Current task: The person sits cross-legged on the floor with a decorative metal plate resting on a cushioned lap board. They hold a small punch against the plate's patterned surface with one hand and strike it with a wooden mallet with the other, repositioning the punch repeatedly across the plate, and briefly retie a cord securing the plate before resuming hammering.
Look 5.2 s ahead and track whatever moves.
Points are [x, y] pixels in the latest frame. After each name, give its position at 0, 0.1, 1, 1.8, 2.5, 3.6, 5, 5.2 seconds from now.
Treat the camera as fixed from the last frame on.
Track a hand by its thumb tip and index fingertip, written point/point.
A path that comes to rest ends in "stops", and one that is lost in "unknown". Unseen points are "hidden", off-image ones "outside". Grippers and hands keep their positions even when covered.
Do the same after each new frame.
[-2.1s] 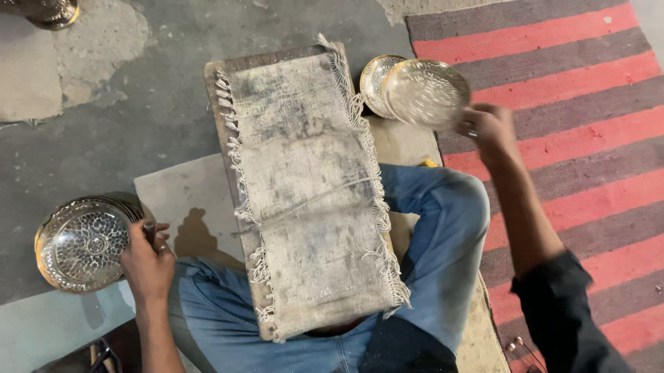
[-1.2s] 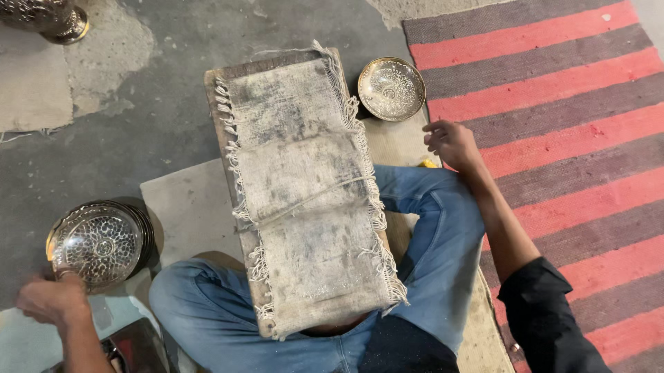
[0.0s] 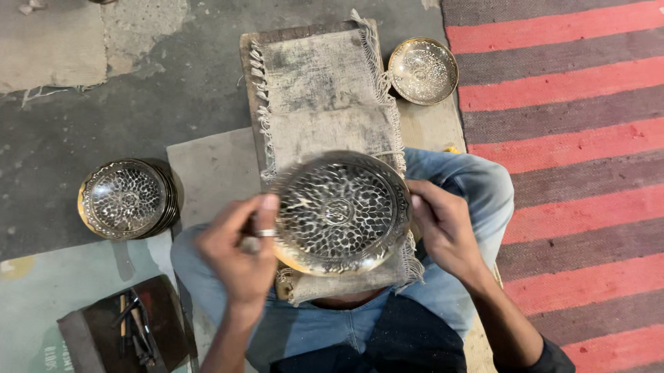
small metal punch: [250, 246] [277, 244] [251, 211] [262, 188] [245, 126] [271, 217] [332, 210] [354, 198]
thin beige cord: [382, 154] [382, 154] [341, 152] [345, 170] [347, 176] [349, 169] stops
left hand: [270, 199]/[269, 195] [288, 203]/[281, 197] [261, 178]/[257, 168] [276, 173]/[280, 154] [257, 113]/[255, 108] [295, 196]/[292, 171] [342, 227]/[341, 207] [363, 220]/[358, 194]
right hand: [411, 195]/[397, 181] [412, 198]/[401, 179] [416, 137]/[419, 131] [405, 191]/[404, 179] [407, 194]/[409, 182] [412, 195]/[412, 174] [467, 279]/[483, 246] [475, 268]/[472, 258]

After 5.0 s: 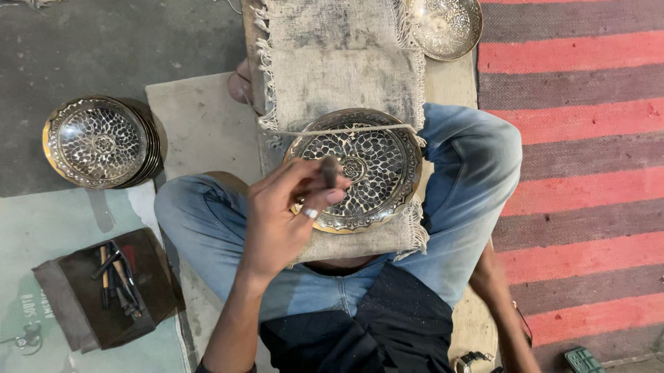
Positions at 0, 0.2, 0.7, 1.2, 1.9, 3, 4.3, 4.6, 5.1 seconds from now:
small metal punch: [329, 171] [352, 160] [363, 176] [359, 177] [358, 175] [362, 175] [361, 177] [376, 185] [388, 195]
wooden mallet with red tape: hidden hidden [615, 206] [452, 164] [467, 144] [460, 140] [476, 148] [559, 149] [526, 193]
left hand: [338, 190]/[339, 168] [360, 184]/[357, 156] [340, 181]/[368, 161] [337, 183]/[359, 167] [338, 180]/[359, 162] [335, 182]/[359, 163] [341, 184]/[365, 162] [343, 192]/[392, 168] [353, 190]/[391, 187]
right hand: [453, 247]/[472, 216] [462, 237]/[459, 227] [536, 199]/[563, 178] [485, 159]/[482, 147] [496, 143]/[502, 126] [475, 145]/[492, 129] [484, 164]/[487, 138] [479, 202]/[488, 178] [473, 208]/[503, 198]

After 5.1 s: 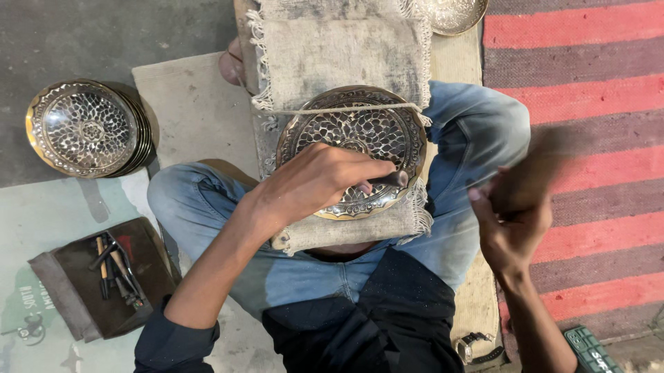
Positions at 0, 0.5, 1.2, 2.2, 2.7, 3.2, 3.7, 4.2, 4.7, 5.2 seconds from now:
wooden mallet with red tape: [529, 174] [499, 184] [486, 185] [448, 182] [511, 180] [528, 182] [520, 222] [499, 202] [476, 206] [432, 204]
right hand: [474, 191]/[505, 180] [467, 198]/[487, 180] [467, 191]/[481, 175] [456, 191]/[472, 181] [455, 192]/[470, 186] [451, 216]/[479, 188] [461, 228]/[494, 222] [462, 222]/[493, 216] [453, 229]/[472, 214] [441, 231]/[459, 210]

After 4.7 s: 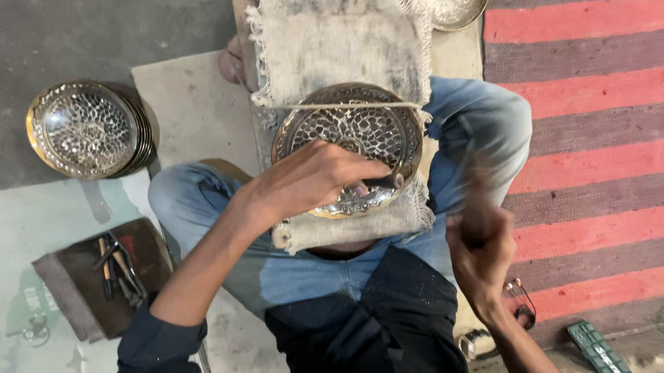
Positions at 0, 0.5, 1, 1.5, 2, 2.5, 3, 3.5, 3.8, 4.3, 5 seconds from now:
wooden mallet with red tape: [477, 202] [433, 200] [483, 208] [432, 205] [485, 194] [463, 193] [433, 195] [480, 198] [439, 204] [466, 204] [492, 193]
left hand: [341, 176]/[385, 174] [343, 176]/[385, 173] [342, 174]/[386, 173] [341, 173]/[386, 172] [334, 180]/[380, 176] [337, 178]/[381, 177] [339, 180]/[378, 178] [334, 182]/[376, 178] [334, 182]/[376, 178] [330, 184]/[376, 179] [332, 179]/[382, 171]
right hand: [454, 226]/[473, 210] [443, 228]/[460, 207] [439, 226]/[462, 210] [433, 231]/[456, 210] [444, 224]/[469, 214] [452, 224]/[473, 200] [444, 224]/[461, 199] [438, 225]/[457, 204] [434, 229]/[451, 207] [436, 224]/[456, 206] [435, 235]/[464, 207]

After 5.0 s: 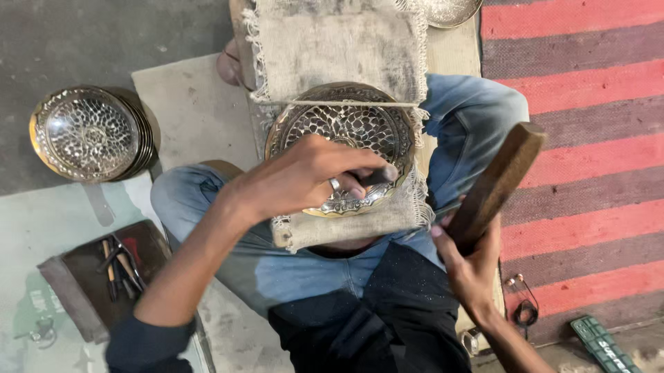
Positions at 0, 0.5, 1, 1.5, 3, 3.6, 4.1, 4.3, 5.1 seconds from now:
small metal punch: [379, 175] [377, 192] [379, 192] [377, 188] [374, 191] [343, 137] [312, 174] [312, 176] [314, 181]
wooden mallet with red tape: [494, 190] [448, 219] [493, 240] [443, 217] [442, 222] [500, 193] [471, 130] [430, 123] [386, 139]
left hand: [333, 178]/[383, 169] [333, 178]/[386, 187] [336, 180]/[390, 183] [333, 176]/[379, 182] [331, 177]/[381, 185] [336, 151]/[366, 126] [318, 184]/[313, 170] [307, 193]/[312, 168] [307, 201]/[308, 164]
right hand: [437, 232]/[466, 204] [419, 247]/[449, 231] [431, 245]/[462, 226] [425, 248]/[452, 235] [422, 254]/[444, 228] [443, 239]/[472, 211] [490, 152]/[497, 107] [488, 110]/[468, 75] [440, 125]/[429, 92]

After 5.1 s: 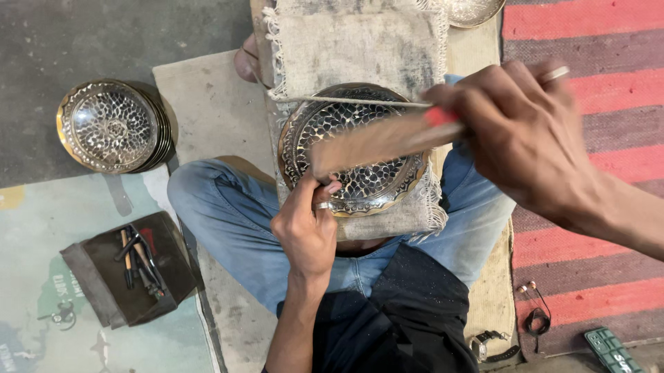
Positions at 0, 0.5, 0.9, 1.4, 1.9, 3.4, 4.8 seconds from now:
wooden mallet with red tape: [399, 139] [393, 141] [392, 141] [412, 96] [413, 91] [417, 94] [392, 120]
right hand: [455, 127]/[445, 93] [454, 126]/[446, 98] [460, 128]/[451, 103] [462, 117]/[466, 68] [457, 134]/[463, 72] [453, 135]/[453, 96] [454, 115]/[439, 75]

